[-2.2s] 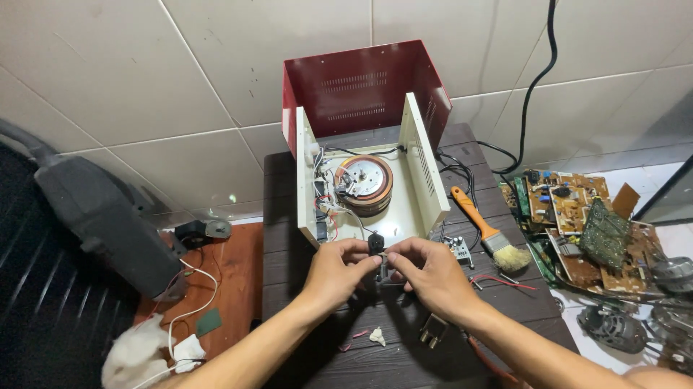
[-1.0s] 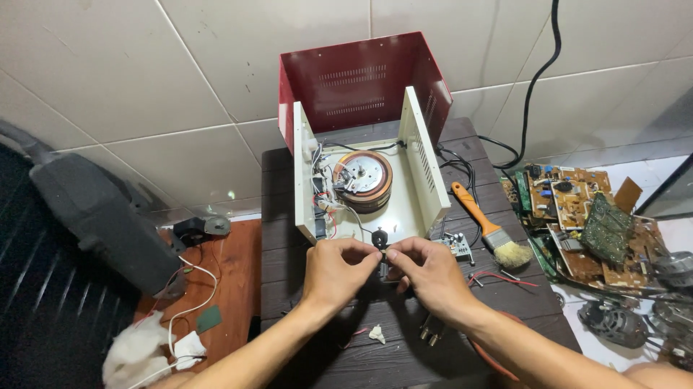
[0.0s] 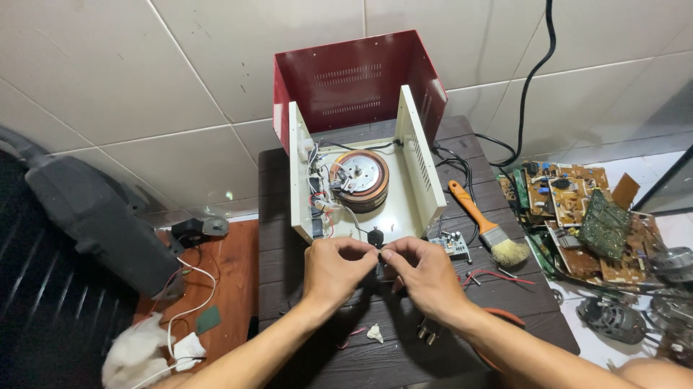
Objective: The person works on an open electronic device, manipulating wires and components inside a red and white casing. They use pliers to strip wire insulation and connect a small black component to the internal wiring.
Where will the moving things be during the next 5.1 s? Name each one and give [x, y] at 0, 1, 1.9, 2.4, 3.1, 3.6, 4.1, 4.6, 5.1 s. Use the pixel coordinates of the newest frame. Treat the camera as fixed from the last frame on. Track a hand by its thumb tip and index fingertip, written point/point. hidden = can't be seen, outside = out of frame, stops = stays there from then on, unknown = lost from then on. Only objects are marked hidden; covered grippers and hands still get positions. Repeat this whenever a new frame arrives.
left hand: [373, 252]/[375, 252] [377, 254]/[376, 248] [379, 250]/[374, 240] [379, 250]/[371, 239] [376, 249]/[371, 245] [375, 253]/[365, 234] [381, 253]/[376, 234] [378, 251]/[374, 232] [374, 245]/[379, 225]

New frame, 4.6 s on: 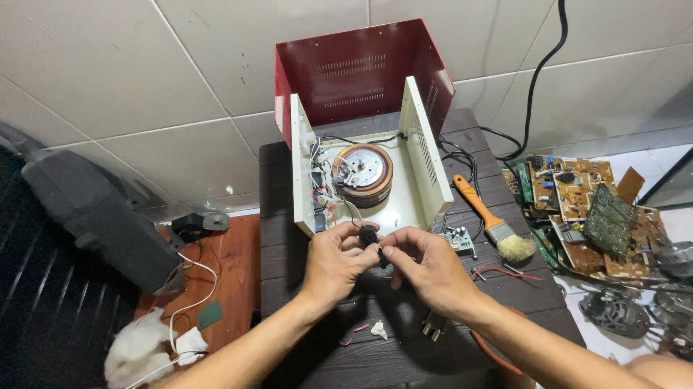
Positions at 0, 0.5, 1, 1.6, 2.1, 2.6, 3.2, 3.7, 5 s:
left hand: [383, 247]/[379, 228] [379, 241]/[384, 221] [375, 240]/[376, 221] [375, 241]/[377, 223] [378, 243]/[369, 239] [380, 248]/[379, 241] [380, 247]/[380, 245] stops

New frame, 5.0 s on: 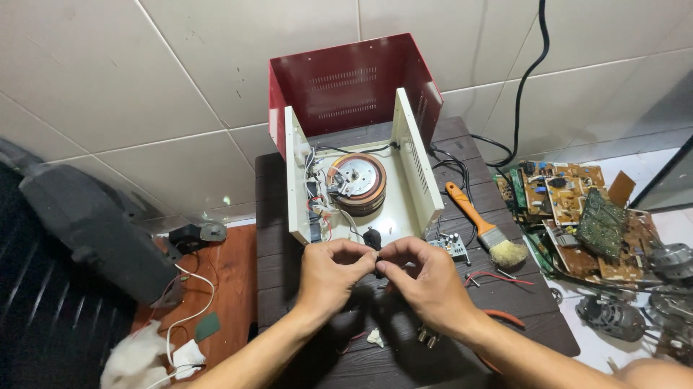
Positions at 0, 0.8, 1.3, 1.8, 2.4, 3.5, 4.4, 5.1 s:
small black plastic component (brush arm): [372, 241] [375, 234] [371, 237] [370, 225] [388, 221] [382, 207] stops
left hand: [375, 255]/[374, 255] [373, 248]/[368, 230] [382, 247]/[381, 244] [376, 236]/[363, 214] [377, 226]/[379, 225] [374, 217]/[377, 211] [378, 223]/[374, 219] [373, 224]/[372, 212]
right hand: [378, 264]/[379, 259] outside outside unknown

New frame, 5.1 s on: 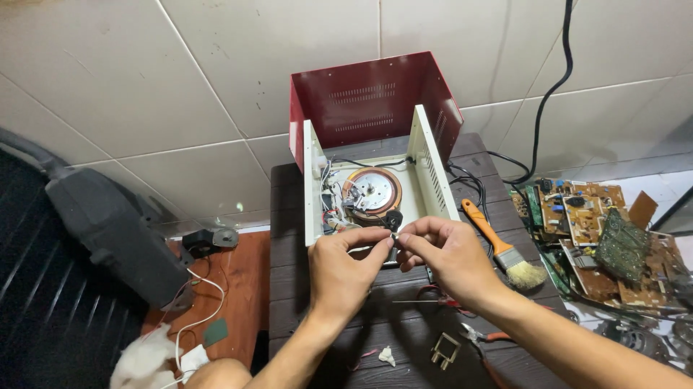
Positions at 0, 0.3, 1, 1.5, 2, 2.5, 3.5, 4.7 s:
left hand: [389, 241]/[388, 229] [388, 241]/[388, 228] [390, 242]/[387, 234] [388, 242]/[389, 240] [389, 240]/[390, 237] [389, 239]/[390, 236] [396, 247]/[374, 222] [391, 240]/[385, 224]

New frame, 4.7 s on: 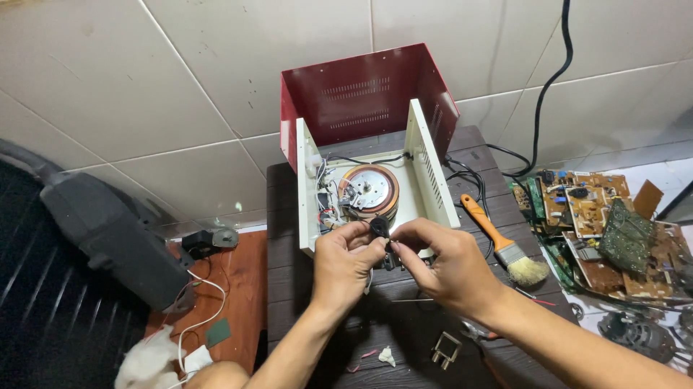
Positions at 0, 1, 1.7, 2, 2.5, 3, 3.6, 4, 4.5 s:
small black plastic component (brush arm): [381, 232] [381, 235] [381, 234] [387, 230] [387, 232] [390, 232] [382, 232] [380, 240] [382, 247]
red-handled screwdriver: [418, 300] [418, 300] [418, 300] [418, 300] [418, 300] [418, 300] [418, 300] [418, 300] [397, 304]
left hand: [388, 239]/[381, 222] [379, 239]/[382, 230] [379, 237]/[383, 228] [386, 230]/[389, 224] [384, 234]/[387, 223] [385, 234]/[390, 228] [384, 236]/[379, 229] [382, 242]/[378, 233] [382, 252]/[383, 238]
right hand: [397, 242]/[388, 236] [394, 243]/[385, 234] [400, 235]/[398, 235] [406, 230]/[406, 231] [403, 231]/[398, 235] [402, 229]/[398, 228] [390, 243]/[383, 236] [399, 233]/[391, 234] [406, 319]/[412, 324]

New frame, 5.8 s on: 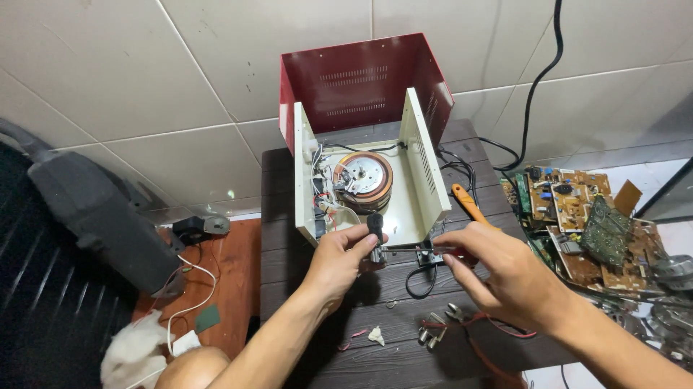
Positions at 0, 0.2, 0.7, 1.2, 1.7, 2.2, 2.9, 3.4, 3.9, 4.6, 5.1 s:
small black plastic component (brush arm): [376, 232] [376, 234] [375, 236] [379, 238] [377, 240] [377, 242] [382, 245] [378, 247] [372, 239] [371, 231] [372, 230]
red-handled screwdriver: [446, 251] [444, 251] [421, 257] [424, 259] [421, 261] [422, 266] [401, 270] [394, 273] hidden hidden hidden
left hand: [376, 237]/[389, 230] [379, 239]/[389, 226] [381, 243]/[387, 237] [383, 245]/[390, 238] [381, 246]/[388, 239] [382, 249]/[389, 244] [385, 253]/[383, 243] [382, 253]/[381, 244] [380, 244]/[380, 237] [377, 238]/[378, 231] [376, 231]/[377, 225]
right hand: [446, 262]/[438, 244] [443, 261]/[436, 245] [438, 267]/[428, 253] [435, 259]/[445, 260] [428, 265]/[424, 262] [432, 279]/[424, 263] [425, 288]/[409, 271] [426, 285]/[400, 272] [430, 236]/[432, 250] [427, 232]/[436, 239] [405, 234]/[413, 229]

